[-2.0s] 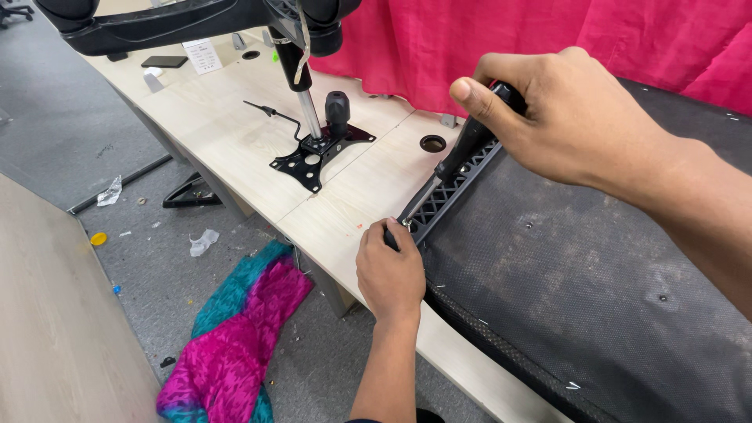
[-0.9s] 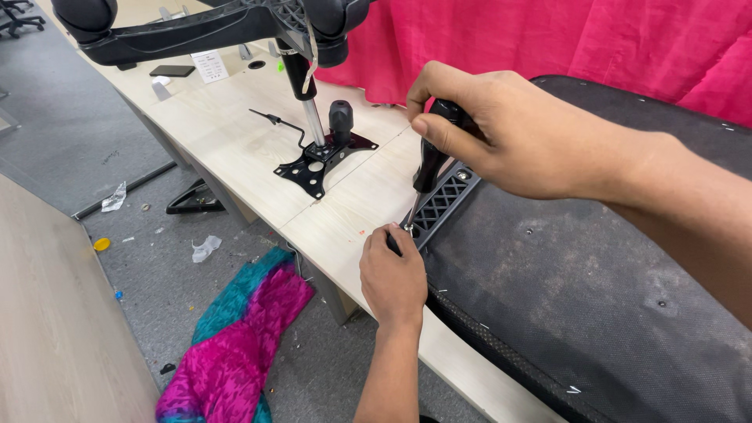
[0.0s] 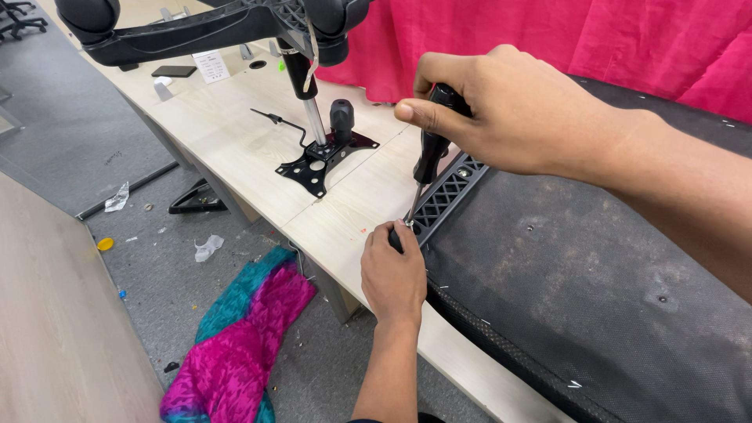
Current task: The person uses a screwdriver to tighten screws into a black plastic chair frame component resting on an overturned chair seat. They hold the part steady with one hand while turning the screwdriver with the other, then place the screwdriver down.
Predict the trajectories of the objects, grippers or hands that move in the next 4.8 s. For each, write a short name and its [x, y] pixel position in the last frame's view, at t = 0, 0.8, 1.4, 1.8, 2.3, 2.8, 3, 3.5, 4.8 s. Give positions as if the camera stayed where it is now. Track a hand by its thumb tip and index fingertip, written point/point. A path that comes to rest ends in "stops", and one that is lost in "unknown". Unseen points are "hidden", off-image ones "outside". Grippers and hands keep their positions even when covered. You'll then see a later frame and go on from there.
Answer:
black-handled screwdriver: [430, 155] [436, 152] [499, 167] [504, 181] [504, 183] [501, 185] [500, 184] [502, 182] [519, 155]
small metal screw: [409, 223] [402, 219] [409, 220] [413, 222] [415, 224] [418, 227] [416, 225] [409, 216] [376, 209]
left hand: [400, 223]/[398, 230] [397, 227]/[398, 209] [410, 225]/[406, 211] [411, 227]/[412, 220] [424, 225]/[412, 217] [430, 229]/[408, 201] [418, 228]/[420, 218] [420, 212]/[412, 216] [371, 209]/[374, 202]
right hand: [408, 112]/[434, 102] [446, 114]/[451, 90] [540, 124]/[526, 131] [553, 158]/[541, 164] [551, 161]/[539, 172] [550, 163]/[537, 174] [550, 161]/[538, 173] [546, 159]/[535, 174] [579, 126]/[561, 152]

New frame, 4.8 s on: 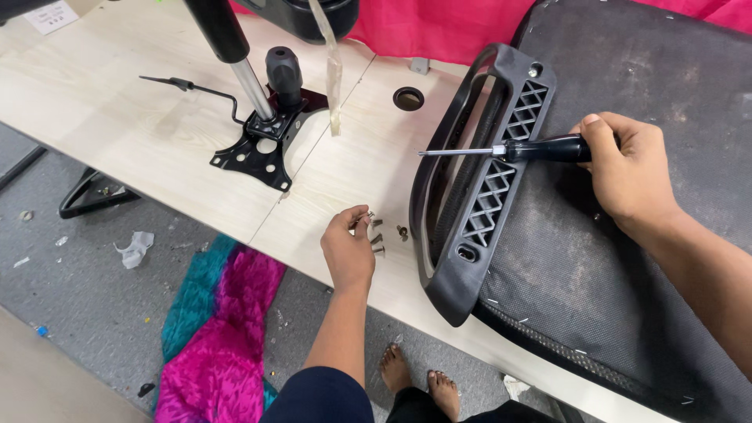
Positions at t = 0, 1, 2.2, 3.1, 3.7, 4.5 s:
black-handled screwdriver: [523, 152] [538, 129] [543, 120] [566, 99] [543, 69] [503, 51]
left hand: [364, 217]/[366, 209] [370, 214]/[369, 205] [370, 205]/[363, 197] [468, 120]/[451, 163] [471, 145]/[432, 170] [481, 147]/[451, 172]
right hand: [590, 118]/[569, 147] [610, 94]/[580, 121] [611, 74]/[590, 111] [654, 44]/[615, 75] outside/[599, 11] [489, 32]/[518, 2]

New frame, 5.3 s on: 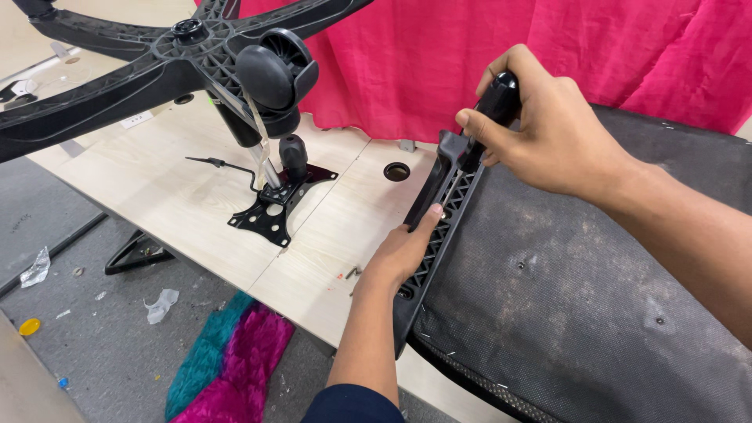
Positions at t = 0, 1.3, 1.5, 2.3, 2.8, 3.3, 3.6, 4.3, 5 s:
right hand: [466, 116]/[491, 94] [475, 91]/[509, 95] [466, 89]/[500, 96] [460, 112]/[483, 107] [447, 98]/[492, 112] [444, 114]/[469, 111] [443, 104]/[464, 107] [449, 134]/[464, 124] [458, 130]/[468, 102]

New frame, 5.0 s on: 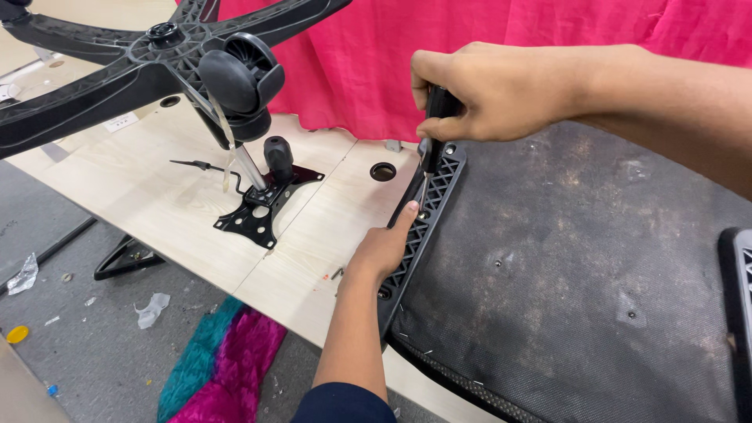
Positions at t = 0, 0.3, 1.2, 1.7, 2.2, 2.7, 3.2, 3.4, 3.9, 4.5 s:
black-handled screwdriver: [434, 153] [437, 147] [434, 155] [459, 143] [429, 150] [435, 148] [423, 152] [424, 151] [433, 149] [439, 158]
right hand: [419, 130]/[432, 102] [416, 103]/[456, 98] [424, 118]/[430, 93] [446, 91]/[462, 83] [403, 111]/[413, 92] [419, 109]/[419, 78] [406, 120]/[411, 97] [400, 117]/[419, 99] [411, 105]/[436, 101] [425, 116]/[428, 112]

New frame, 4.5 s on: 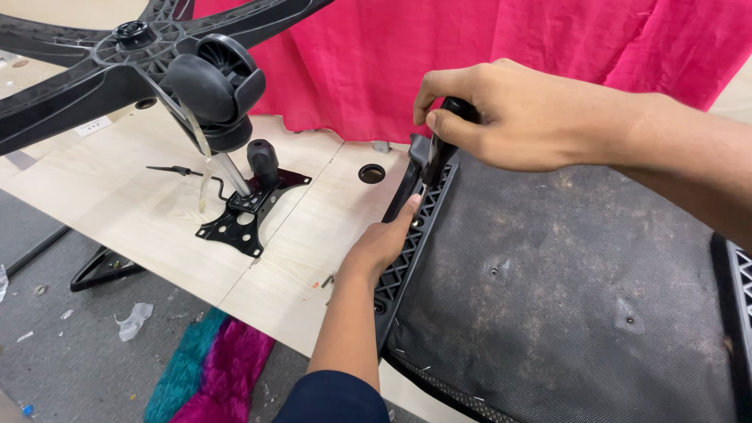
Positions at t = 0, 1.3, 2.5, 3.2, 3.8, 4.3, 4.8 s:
right hand: [423, 118]/[425, 113] [405, 109]/[429, 108] [416, 111]/[423, 108] [434, 99]/[436, 96] [428, 109]/[429, 98] [437, 111]/[438, 105] [430, 115]/[432, 104]

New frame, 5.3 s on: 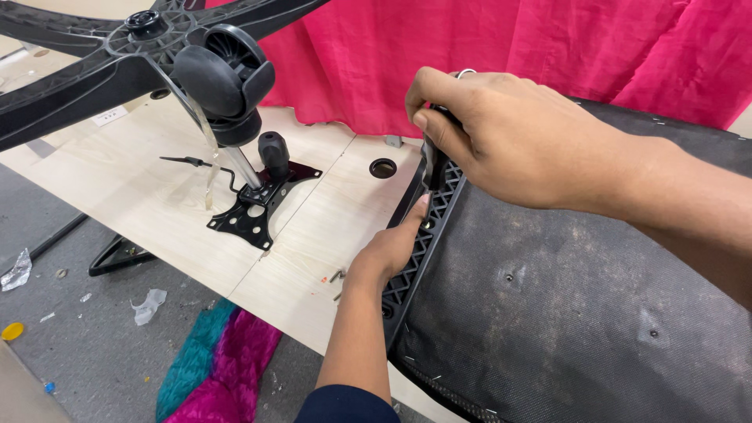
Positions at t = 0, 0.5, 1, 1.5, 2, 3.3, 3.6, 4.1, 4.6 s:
black-handled screwdriver: [436, 168] [446, 161] [448, 164] [444, 161] [453, 159] [453, 158] [453, 156] [454, 163] [449, 167]
left hand: [428, 198]/[402, 233] [428, 200]/[400, 235] [429, 200]/[398, 236] [428, 200]/[401, 236] [430, 205]/[403, 230] [432, 208]/[406, 232] [430, 207]/[410, 226] [431, 205]/[408, 229] [433, 205]/[410, 217]
right hand: [413, 120]/[421, 113] [435, 107]/[441, 103] [441, 110]/[441, 106] [427, 106]/[436, 108] [436, 108]/[458, 119] [456, 111]/[463, 107] [453, 113]/[455, 97] [448, 118]/[457, 119] [425, 122]/[430, 122]

